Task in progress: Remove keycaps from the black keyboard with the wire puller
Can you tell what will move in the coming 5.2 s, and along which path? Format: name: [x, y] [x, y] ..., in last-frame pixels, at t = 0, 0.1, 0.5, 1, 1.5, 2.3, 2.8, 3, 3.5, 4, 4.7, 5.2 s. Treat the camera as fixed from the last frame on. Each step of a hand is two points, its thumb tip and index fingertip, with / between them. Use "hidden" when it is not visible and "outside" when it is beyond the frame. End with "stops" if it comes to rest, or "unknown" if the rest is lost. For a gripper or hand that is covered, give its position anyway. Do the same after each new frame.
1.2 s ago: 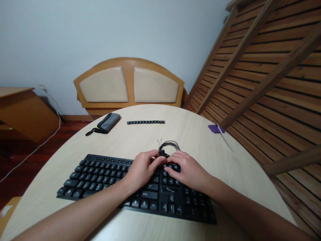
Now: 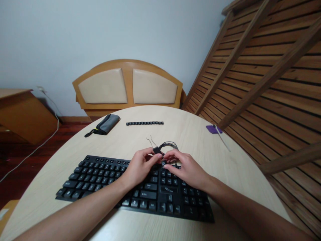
black binder clip wire puller: [156, 151] [156, 151] [156, 150] [158, 150] [158, 150] [158, 150] [159, 150] [159, 150] [160, 152] [159, 152] [162, 155] [161, 154]
black keycap: [164, 163] [163, 163] [162, 164] [163, 162] [173, 127] [166, 123] stops
left hand: [163, 155]/[163, 158] [163, 155]/[164, 159] [163, 154]/[163, 159] [163, 154]/[163, 160] [163, 154]/[163, 159] [163, 154]/[162, 161] [163, 154]/[162, 161] [163, 154]/[162, 161] [165, 155]/[166, 161] [165, 156]/[166, 160] [166, 160]/[166, 167] [165, 160]/[165, 166]
right hand: [166, 166]/[163, 160] [166, 165]/[163, 159] [164, 167]/[160, 164] [165, 160]/[163, 158] [172, 128]/[172, 126] [167, 124]/[165, 122] [167, 124]/[165, 122] [167, 124]/[165, 121] [174, 143]/[173, 144] [171, 172]/[168, 165] [168, 174]/[164, 169] [169, 175]/[165, 169]

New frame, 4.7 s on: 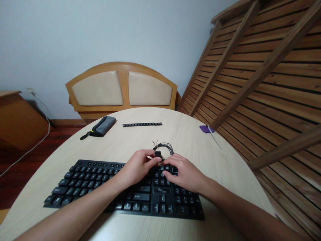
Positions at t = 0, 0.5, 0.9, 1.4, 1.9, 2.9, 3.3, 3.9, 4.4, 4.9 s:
black keycap: hidden hidden hidden [162, 165] [163, 164] [161, 168] [170, 133] [164, 123] stops
right hand: [164, 172]/[160, 167] [165, 173]/[161, 167] [164, 171]/[163, 169] [161, 169]/[161, 166] [162, 170]/[160, 162] [163, 171]/[161, 168] [171, 134]/[170, 132] [167, 125]/[165, 123] [165, 125]/[164, 122] [172, 142]/[172, 141]

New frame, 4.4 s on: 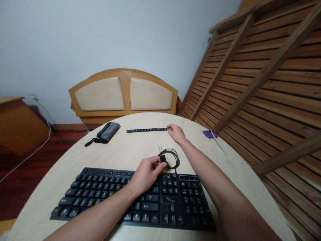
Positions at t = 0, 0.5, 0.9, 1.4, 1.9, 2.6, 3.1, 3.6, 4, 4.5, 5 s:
black binder clip wire puller: [162, 158] [163, 159] [164, 161] [164, 163] [164, 160] [166, 164] [163, 159] stops
black keycap: hidden hidden hidden hidden hidden hidden [170, 175] [170, 177] [172, 178] [177, 141] [172, 129]
left hand: [167, 163]/[165, 171] [168, 164]/[166, 170] [168, 166]/[169, 170] [169, 167]/[168, 173] [168, 165]/[167, 171] [170, 171]/[165, 177] [168, 164]/[165, 171] [168, 165]/[165, 171] [168, 166]/[165, 174] [166, 163]/[164, 170] [166, 163]/[164, 171]
right hand: [168, 130]/[167, 128] [177, 148]/[176, 147] [177, 181]/[173, 172] [172, 183]/[170, 175] [170, 181]/[166, 175] [170, 180]/[169, 179] [168, 179]/[167, 171] [168, 178]/[165, 174] [168, 180]/[166, 176] [177, 142]/[175, 140] [173, 130]/[172, 128]

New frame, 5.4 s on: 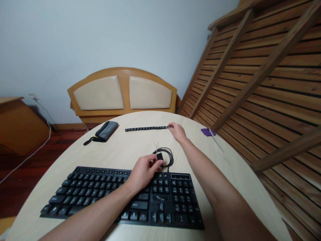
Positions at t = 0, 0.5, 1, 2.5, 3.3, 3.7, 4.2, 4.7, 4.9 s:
black keyboard: [128, 195] [128, 195] [128, 195] [179, 187] [186, 192] [204, 196] [205, 193] [202, 190] [202, 190]
black binder clip wire puller: [160, 157] [160, 156] [155, 151] [127, 151] [141, 157] [159, 153] [149, 152] [149, 155] [148, 156]
left hand: [163, 160]/[161, 168] [163, 160]/[162, 168] [159, 154]/[160, 160] [131, 154]/[131, 160] [133, 178]/[135, 157] [141, 190]/[144, 170] [139, 175]/[142, 162] [138, 155]/[142, 153] [140, 164]/[146, 162]
right hand: [170, 128]/[168, 126] [170, 128]/[168, 126] [172, 143]/[171, 144] [186, 156]/[181, 156] [141, 159]/[140, 158] [157, 156]/[159, 153] [147, 157]/[147, 153] [147, 160]/[146, 155] [147, 161]/[146, 156]

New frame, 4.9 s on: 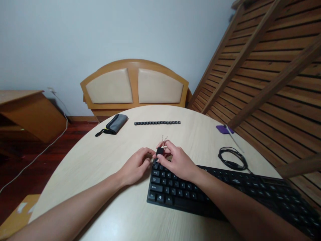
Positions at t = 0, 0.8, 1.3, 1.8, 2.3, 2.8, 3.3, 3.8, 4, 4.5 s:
black binder clip wire puller: [160, 151] [160, 154] [159, 154] [158, 156] [156, 164] [157, 161] [162, 151] [164, 150] [164, 151] [165, 148]
left hand: [150, 159]/[156, 157] [151, 164]/[156, 163] [153, 181]/[157, 163] [153, 189]/[157, 164] [153, 187]/[159, 164] [154, 175]/[157, 165] [155, 171]/[156, 164] [157, 165]/[157, 161] [157, 167]/[157, 162] [156, 165]/[160, 162]
right hand: [158, 157]/[157, 151] [158, 159]/[157, 153] [157, 160]/[155, 153] [157, 161]/[152, 155] [156, 167]/[153, 165] [155, 166]/[156, 167] [158, 158]/[159, 160] [158, 157]/[159, 157] [158, 156]/[159, 157] [159, 151]/[159, 149]

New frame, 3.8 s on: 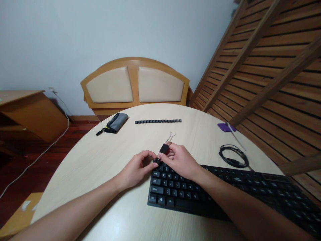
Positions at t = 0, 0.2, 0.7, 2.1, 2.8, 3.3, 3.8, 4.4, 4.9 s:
black keycap: [156, 161] [158, 162] [157, 161] [134, 123] stops
left hand: [157, 164]/[158, 159] [158, 165]/[158, 160] [157, 163]/[160, 160] [135, 125]/[135, 123] [134, 125]/[134, 123] [135, 126]/[135, 125] [134, 126]/[134, 124] [133, 126]/[133, 123] [137, 125]/[135, 120]
right hand: [158, 155]/[160, 155] [159, 155]/[159, 155] [160, 150]/[160, 148] [161, 147]/[162, 148] [160, 148]/[162, 149] [160, 148]/[162, 149] [160, 149]/[161, 150] stops

